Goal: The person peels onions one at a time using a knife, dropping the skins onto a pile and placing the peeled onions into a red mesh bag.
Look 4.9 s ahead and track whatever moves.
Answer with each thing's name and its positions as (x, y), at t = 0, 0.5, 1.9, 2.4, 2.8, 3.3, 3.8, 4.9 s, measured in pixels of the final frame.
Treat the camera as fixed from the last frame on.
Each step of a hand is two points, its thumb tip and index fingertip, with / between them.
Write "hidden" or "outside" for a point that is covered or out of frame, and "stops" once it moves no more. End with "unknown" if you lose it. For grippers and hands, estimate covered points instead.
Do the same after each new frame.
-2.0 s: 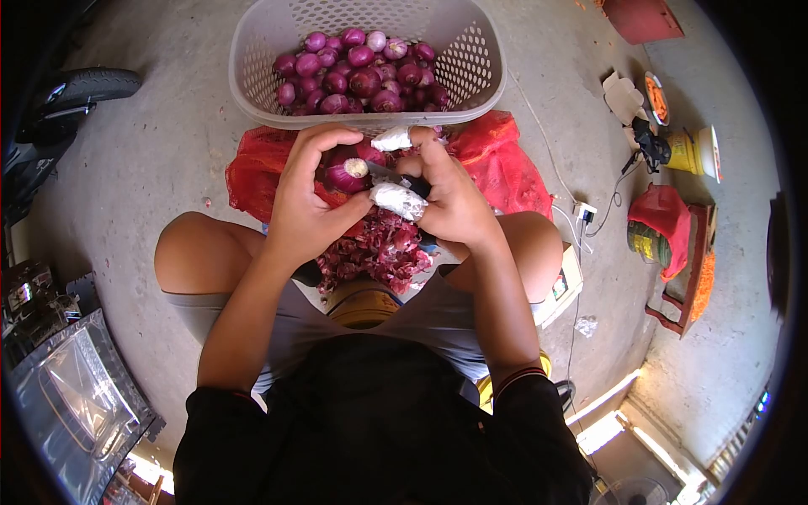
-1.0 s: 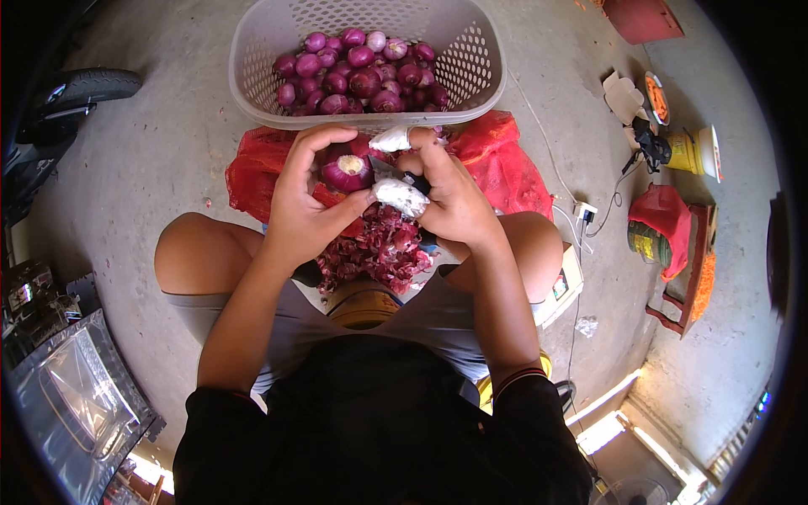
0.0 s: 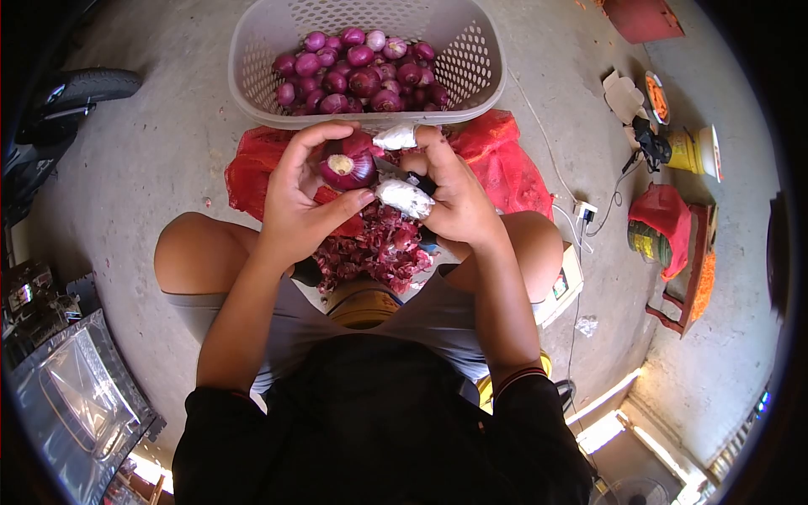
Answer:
left hand: (369, 195)/(350, 127) (370, 195)/(350, 126) (370, 207)/(353, 134) (372, 208)/(358, 142) (368, 202)/(349, 146) (358, 201)/(363, 129) stops
right hand: (397, 197)/(399, 139) (390, 202)/(398, 139) (395, 190)/(398, 145) (388, 195)/(399, 145) (390, 205)/(397, 149) (400, 208)/(402, 151) (405, 205)/(392, 149) (394, 201)/(387, 152)

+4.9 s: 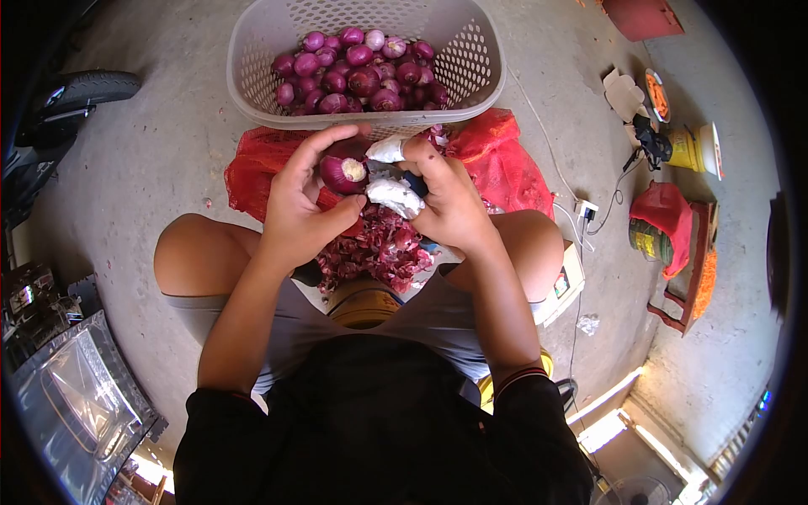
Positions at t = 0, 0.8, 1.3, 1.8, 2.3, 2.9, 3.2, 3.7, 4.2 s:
small knife with dark blue handle: (403, 179) (398, 181) (410, 178) (400, 178) (409, 158) (403, 170) (402, 167) (404, 176) (385, 193)
right hand: (393, 200)/(385, 151) (400, 200)/(389, 149) (392, 198)/(402, 138) (389, 196)/(387, 150) (388, 176)/(401, 129) (382, 188)/(394, 136) (382, 183)/(388, 143) (382, 194)/(389, 152) (384, 216)/(386, 152)

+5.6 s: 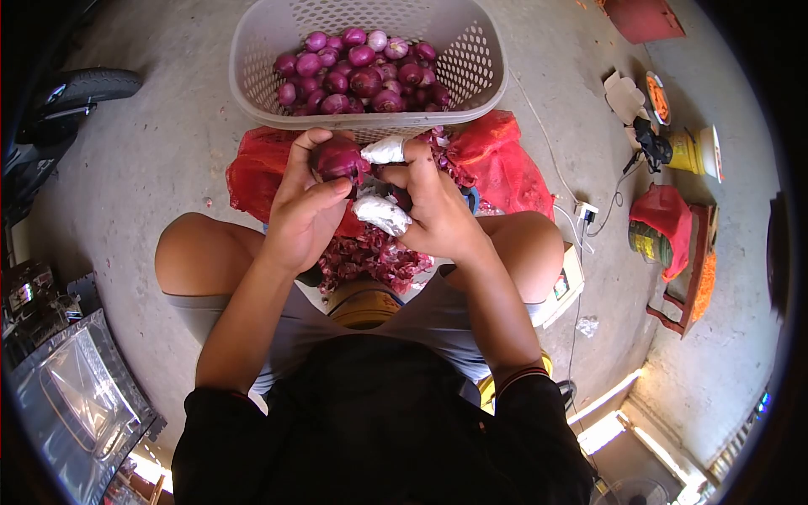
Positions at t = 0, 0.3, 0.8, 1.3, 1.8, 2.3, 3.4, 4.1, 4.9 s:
red onion: (337, 162) (337, 164) (342, 171) (337, 172) (341, 175) (346, 173) (350, 170) (351, 155) (348, 177)
small knife with dark blue handle: (386, 191) (386, 186) (406, 166) (391, 193) (398, 179) (400, 170) (409, 150) (400, 186) (410, 196)
left hand: (340, 186)/(329, 128) (339, 185)/(330, 128) (332, 186)/(334, 131) (335, 189)/(329, 133) (326, 183)/(343, 135) (321, 155)/(368, 142) (338, 165)/(358, 135) (357, 168)/(344, 123) (315, 161)/(363, 134)
right hand: (378, 212)/(390, 147) (378, 208)/(385, 148) (377, 188)/(390, 145) (371, 208)/(381, 153) (373, 195)/(376, 157) (386, 191)/(380, 155) (399, 173)/(407, 132) (407, 206)/(405, 152) (405, 215)/(395, 177)

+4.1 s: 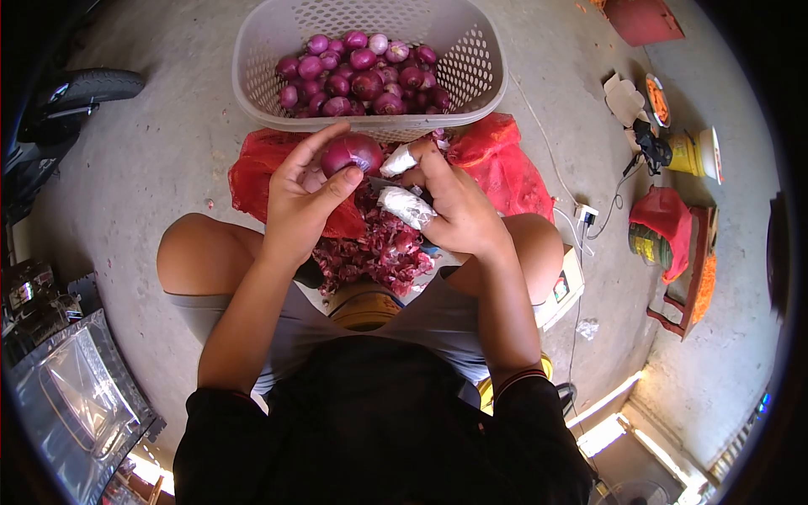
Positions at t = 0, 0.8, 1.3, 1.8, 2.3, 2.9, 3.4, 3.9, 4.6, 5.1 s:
red onion: (352, 157) (349, 178) (333, 155) (331, 156) (335, 157) (332, 156) (337, 159) (347, 158) stops
small knife with dark blue handle: (400, 187) (410, 197) (404, 183) (380, 188) (383, 182) (397, 183) (391, 173) (424, 150) (404, 185) (398, 177)
left hand: (358, 169)/(346, 125) (317, 162)/(364, 136) (316, 150)/(321, 127) (314, 150)/(333, 128) (315, 152)/(334, 132) (316, 148)/(337, 125) (319, 152)/(345, 132) (316, 149)/(348, 129) (350, 166)/(337, 126) (352, 167)/(340, 129)
right hand: (407, 207)/(405, 154) (405, 215)/(395, 178) (394, 204)/(406, 151) (375, 212)/(382, 156) (377, 207)/(381, 155) (375, 201)/(395, 140) (383, 195)/(390, 142) (410, 171)/(416, 135) (406, 211)/(409, 136) (400, 203)/(396, 141)

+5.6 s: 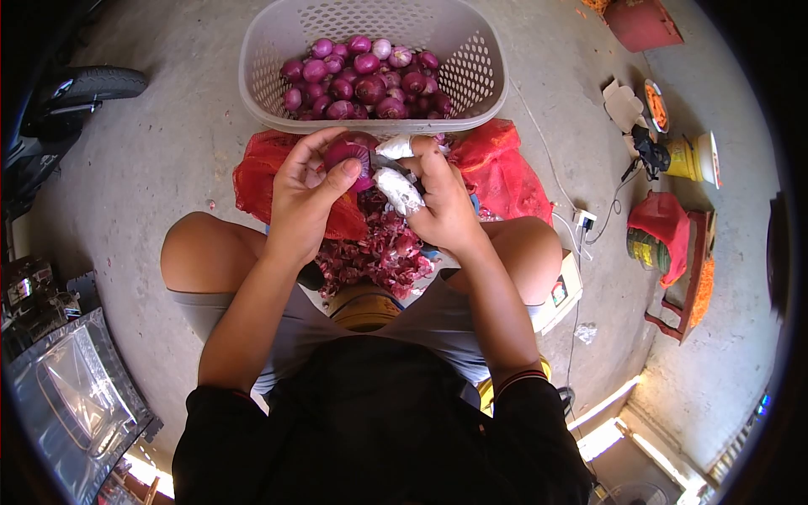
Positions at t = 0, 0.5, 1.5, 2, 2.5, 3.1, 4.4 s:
small knife with dark blue handle: (400, 169) (397, 164) (402, 181) (408, 161) (410, 151) (398, 188) (413, 151)
left hand: (350, 163)/(346, 127) (348, 160)/(345, 122) (339, 159)/(337, 121) (344, 165)/(353, 126) (355, 176)/(350, 127) (352, 182)/(350, 127) (347, 164)/(350, 121)
right hand: (394, 195)/(397, 144) (385, 189)/(393, 141) (390, 200)/(409, 134) (387, 182)/(398, 141) (393, 171)/(402, 139) (386, 207)/(394, 140) (406, 178)/(404, 131)

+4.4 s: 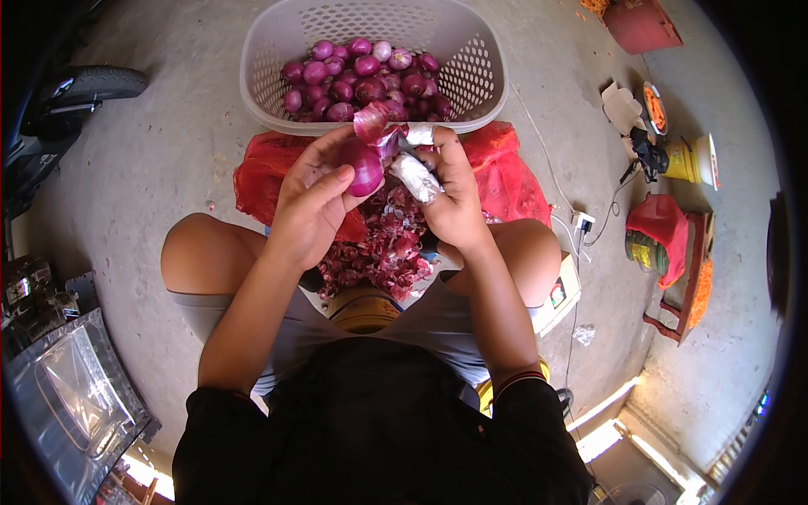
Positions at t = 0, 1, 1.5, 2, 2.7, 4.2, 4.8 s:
red onion: (357, 167) (338, 167) (342, 173) (357, 156) (341, 163) (340, 144) hidden
small knife with dark blue handle: (414, 154) (446, 190) (448, 152) (441, 150) (430, 182) (428, 187) (417, 184)
left hand: (350, 166)/(352, 124) (301, 146)/(359, 129) (312, 158)/(338, 137) (325, 156)/(352, 119) (305, 169)/(329, 125) (328, 136)/(335, 130) (326, 124)/(338, 119)
right hand: (407, 181)/(405, 134) (430, 150)/(443, 117) (422, 157)/(433, 120) (418, 155)/(427, 120) (415, 193)/(417, 160) (411, 196)/(418, 166) (409, 200)/(416, 167)

